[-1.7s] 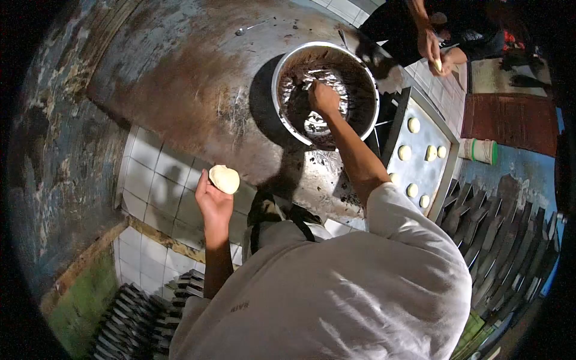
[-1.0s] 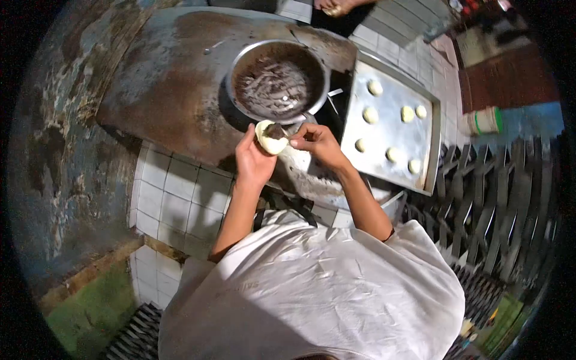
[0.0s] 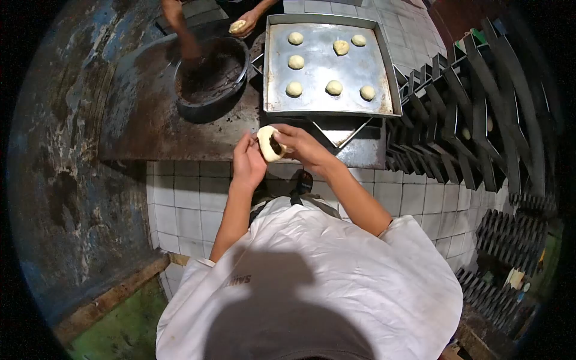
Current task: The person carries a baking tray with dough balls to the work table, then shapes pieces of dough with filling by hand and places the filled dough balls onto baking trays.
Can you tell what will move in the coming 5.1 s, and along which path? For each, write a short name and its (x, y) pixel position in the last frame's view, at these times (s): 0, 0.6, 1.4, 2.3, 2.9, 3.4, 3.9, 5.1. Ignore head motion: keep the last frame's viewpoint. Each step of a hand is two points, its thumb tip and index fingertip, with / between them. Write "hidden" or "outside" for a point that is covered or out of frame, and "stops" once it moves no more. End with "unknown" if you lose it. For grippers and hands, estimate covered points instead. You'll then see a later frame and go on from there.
pale dough piece: (270, 144) (187, 145) (142, 170) (158, 166) (186, 158) (264, 126) (372, 56) (371, 55)
left hand: (247, 131)/(264, 127) (179, 146)/(176, 135) (124, 167)/(138, 158) (137, 164)/(145, 155) (176, 154)/(183, 148) (252, 105)/(267, 109) (256, 117)/(260, 114) (244, 127)/(247, 125)
right hand: (277, 136)/(267, 132) (202, 156)/(196, 140) (152, 163)/(143, 152) (160, 169)/(162, 157) (183, 158)/(189, 151) (262, 117)/(268, 109) (370, 62)/(375, 47) (342, 119)/(343, 115)

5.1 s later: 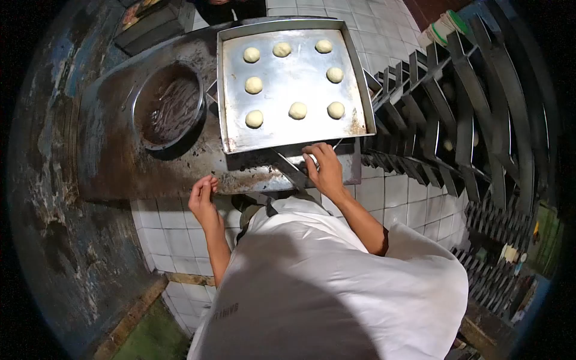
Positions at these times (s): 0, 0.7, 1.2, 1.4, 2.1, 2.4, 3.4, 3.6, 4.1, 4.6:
pale dough piece: hidden hidden hidden hidden (296, 156) (303, 190) (176, 182) (152, 176) (133, 190) (132, 170)
metal spoon: hidden hidden hidden hidden hidden hidden (262, 176) (191, 127) (167, 101) (166, 121)
square metal baking tray: (292, 85) (292, 76) (295, 65) (295, 66) (299, 72) (296, 68) stops
left hand: (205, 181)/(208, 177) (239, 140)/(236, 136) (242, 115)/(240, 109) (248, 119)/(245, 115) (262, 132)/(259, 131) (285, 170)/(284, 164) (163, 182)/(171, 175) (139, 179)/(148, 171) (125, 193)/(129, 187) (123, 172)/(128, 166)
right hand: (307, 156)/(308, 150) (325, 134)/(329, 126) (278, 110)/(279, 99) (275, 113)/(276, 105) (301, 157)/(300, 153) (322, 180)/(311, 179) (258, 194)/(255, 183) (177, 144)/(175, 134) (160, 106)/(161, 102) (154, 130)/(152, 131)

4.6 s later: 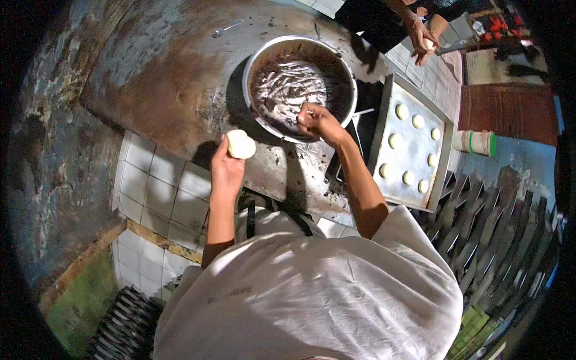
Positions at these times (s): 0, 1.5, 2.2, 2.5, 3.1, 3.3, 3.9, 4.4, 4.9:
pale dough piece: (239, 144) (359, 243) (360, 278) (350, 265) (343, 262) (360, 271) (382, 245) (388, 180) hidden
metal spoon: (306, 112) hidden hidden hidden hidden hidden hidden (372, 230) hidden
left hand: (222, 137)/(231, 132) (350, 254)/(359, 230) (362, 281)/(376, 268) (352, 257)/(356, 241) (340, 255)/(349, 246) (359, 265)/(368, 260) (387, 234)/(388, 238) (339, 249)/(338, 239) (292, 276)/(291, 270)
right hand: (302, 121)/(302, 121) (361, 251)/(375, 236) (363, 276)/(369, 265) (346, 276)/(361, 269) (342, 272)/(353, 265) (367, 269)/(376, 263) (387, 243)/(397, 233) (379, 193)/(389, 175) (379, 178)/(382, 167)

